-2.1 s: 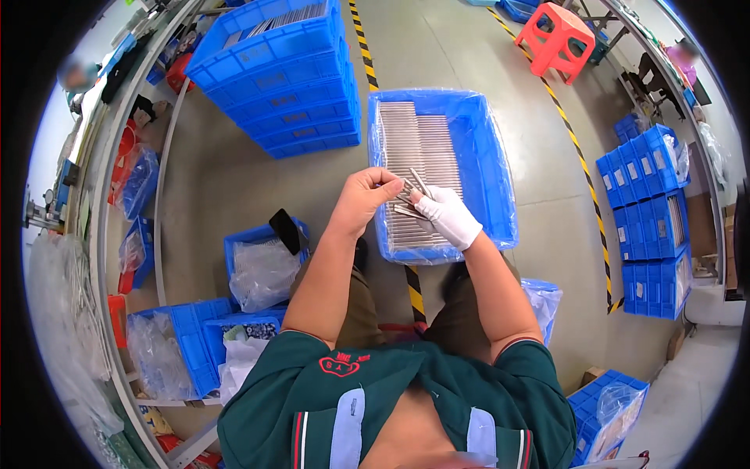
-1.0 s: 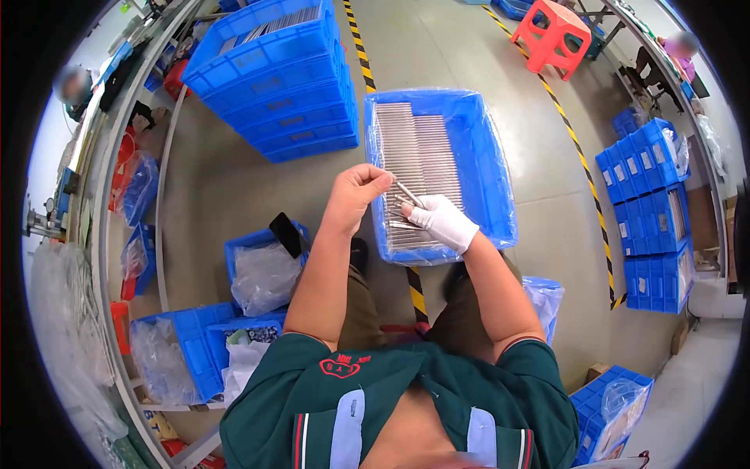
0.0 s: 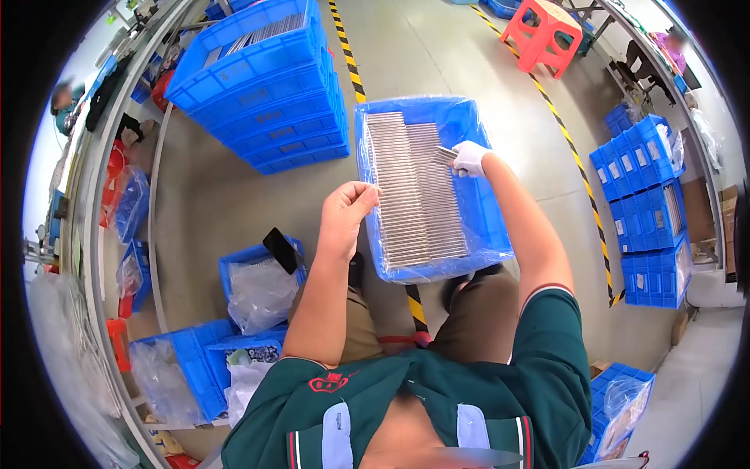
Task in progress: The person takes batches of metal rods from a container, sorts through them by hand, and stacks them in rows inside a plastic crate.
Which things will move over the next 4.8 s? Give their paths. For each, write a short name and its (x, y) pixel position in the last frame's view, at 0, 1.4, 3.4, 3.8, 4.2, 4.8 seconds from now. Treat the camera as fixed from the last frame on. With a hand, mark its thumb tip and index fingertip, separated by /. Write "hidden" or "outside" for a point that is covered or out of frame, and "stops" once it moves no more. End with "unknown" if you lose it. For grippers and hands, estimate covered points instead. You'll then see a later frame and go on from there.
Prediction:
bunch of silver metal rods: (449, 157) (422, 144) hidden hidden hidden hidden
right hand: (449, 165)/(449, 165) (425, 147)/(421, 148) (490, 306)/(489, 313) (491, 305)/(493, 311) (491, 301)/(493, 305) (500, 323)/(500, 325)

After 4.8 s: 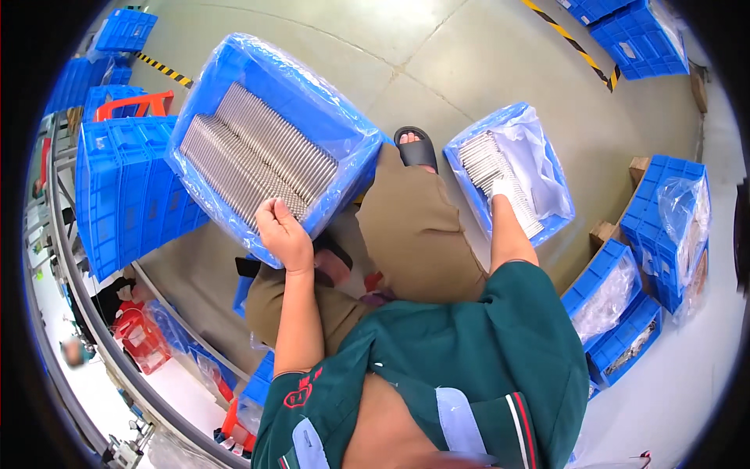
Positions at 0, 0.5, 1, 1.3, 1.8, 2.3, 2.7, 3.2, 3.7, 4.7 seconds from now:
bunch of silver metal rods: (492, 182) (450, 108) (222, 176) (229, 183) (235, 186) (237, 185) (233, 186) (235, 190) (234, 195) (236, 216)
left hand: (276, 203)/(274, 203) (272, 188)/(276, 188) (189, 208)/(199, 203) (202, 212)/(210, 210) (212, 216)/(215, 213) (225, 207)/(228, 206) (218, 204)/(223, 202) (219, 209)/(222, 207) (220, 212)/(221, 209) (210, 220)/(212, 216)
right hand: (495, 173)/(497, 173) (449, 109)/(441, 120) (223, 185)/(232, 183) (230, 192)/(235, 184) (235, 192)/(236, 182) (236, 194)/(236, 183) (232, 198)/(235, 186) (236, 202)/(243, 194) (234, 207)/(240, 196) (228, 219)/(244, 221)

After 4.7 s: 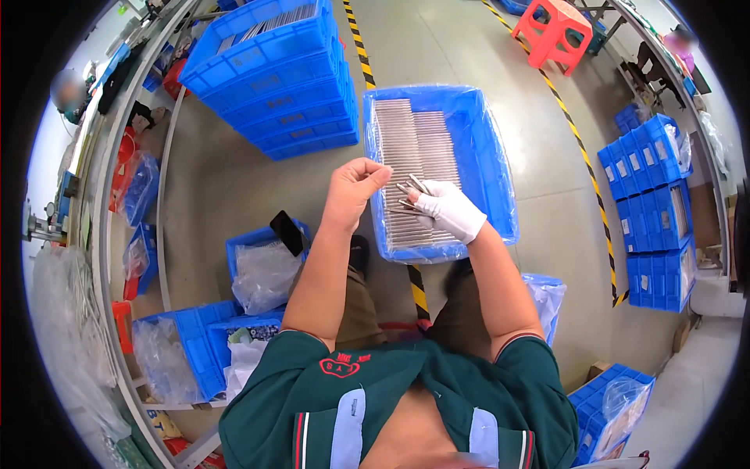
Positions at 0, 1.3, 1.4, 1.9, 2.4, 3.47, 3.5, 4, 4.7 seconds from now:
bunch of silver metal rods: (414, 197) (406, 201) (407, 200) (409, 202) (407, 197) (416, 185) (413, 189) (405, 190) (424, 177)
left hand: (392, 177)/(393, 176) (398, 182)/(403, 182) (400, 183)/(404, 183) (398, 180)/(402, 178) (393, 178)/(396, 178) (398, 160)/(400, 163) (396, 159)/(395, 161) (378, 153)/(378, 159) (398, 168)/(400, 176)
right hand: (409, 193)/(411, 206) (404, 195)/(407, 210) (405, 195)/(409, 210) (405, 202)/(408, 215) (401, 202)/(402, 209) (422, 167)/(415, 180) (419, 176)/(412, 189) (403, 195)/(400, 208) (422, 183)/(425, 180)

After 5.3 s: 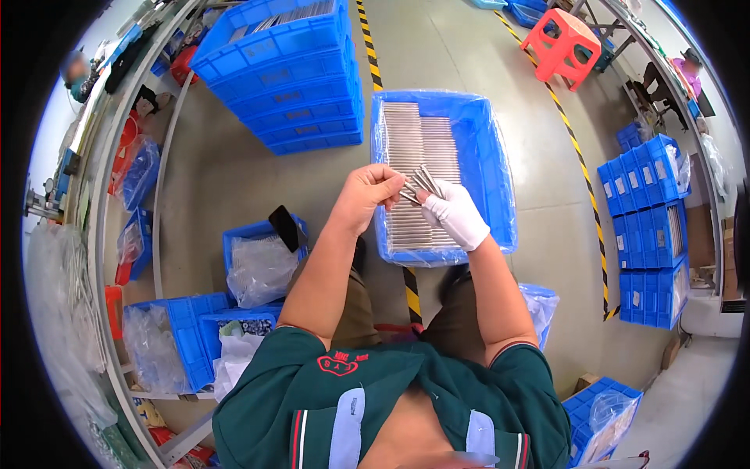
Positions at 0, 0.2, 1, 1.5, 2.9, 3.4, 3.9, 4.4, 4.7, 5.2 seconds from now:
bunch of silver metal rods: (423, 188) (421, 191) (416, 196) (411, 202) (406, 206) (408, 206) (452, 135) (428, 130) stops
left hand: (399, 175)/(401, 179) (402, 184)/(403, 187) (402, 189)/(401, 189) (396, 184)/(396, 186) (397, 185)/(400, 183) (382, 167)/(385, 169) (383, 168)/(387, 173) (379, 175)/(383, 180) stops
right hand: (420, 192)/(420, 199) (418, 193)/(416, 199) (411, 197)/(418, 207) (408, 205)/(408, 215) (403, 210)/(404, 215) (408, 207)/(412, 216) (450, 142)/(452, 145) (438, 136)/(442, 136) (439, 124)/(434, 127) (433, 129)/(429, 129)

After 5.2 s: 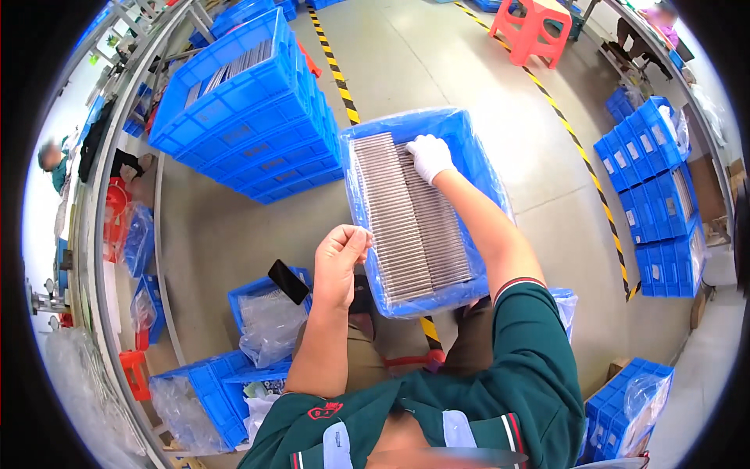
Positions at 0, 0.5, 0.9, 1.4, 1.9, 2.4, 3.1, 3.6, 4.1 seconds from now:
left hand: (361, 231)/(368, 236) (362, 230)/(367, 235) (362, 231)/(367, 236) (359, 233)/(365, 236) (360, 233)/(365, 236) (363, 233)/(368, 237) (366, 229)/(373, 234) (369, 226)/(377, 232) (373, 220)/(380, 226)
right hand: (416, 151)/(412, 151) (417, 153)/(414, 153) (419, 153)/(414, 155) (418, 153)/(415, 154) (409, 156)/(408, 157) (412, 156)/(407, 158) (454, 134)/(443, 145) (456, 140)/(435, 158) (463, 137)/(451, 146)

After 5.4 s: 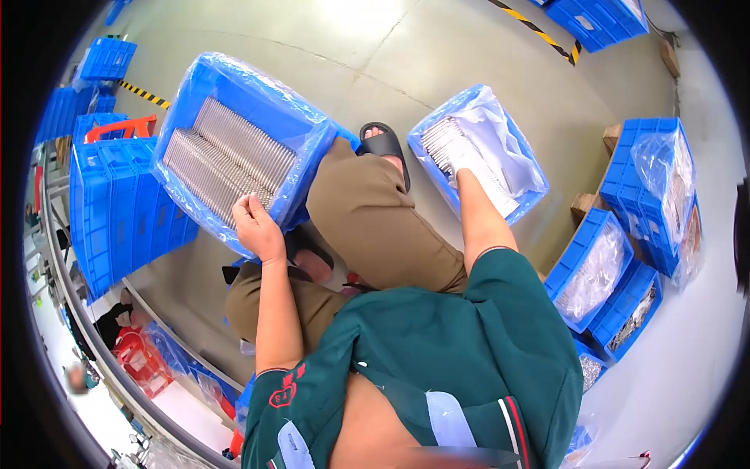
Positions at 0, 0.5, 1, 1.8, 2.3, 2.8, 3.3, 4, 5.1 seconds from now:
bunch of silver metal rods: hidden hidden hidden (462, 164) (298, 70) (197, 182) (199, 188) (201, 196) (210, 197)
left hand: (251, 195)/(249, 198) (255, 201)/(254, 203) (257, 204)/(256, 206) (263, 195)/(261, 198) (203, 178)/(211, 177) (179, 203)/(186, 202) (187, 204)/(192, 203) (185, 211)/(190, 211) (193, 207)/(197, 204)
right hand: (450, 162)/(447, 166) (441, 149)/(439, 153) (449, 144)/(446, 148) (458, 146)/(458, 154) (296, 76)/(292, 73) (201, 193)/(205, 189) (200, 192)/(202, 183) (205, 204)/(210, 203) (206, 199)/(217, 194)

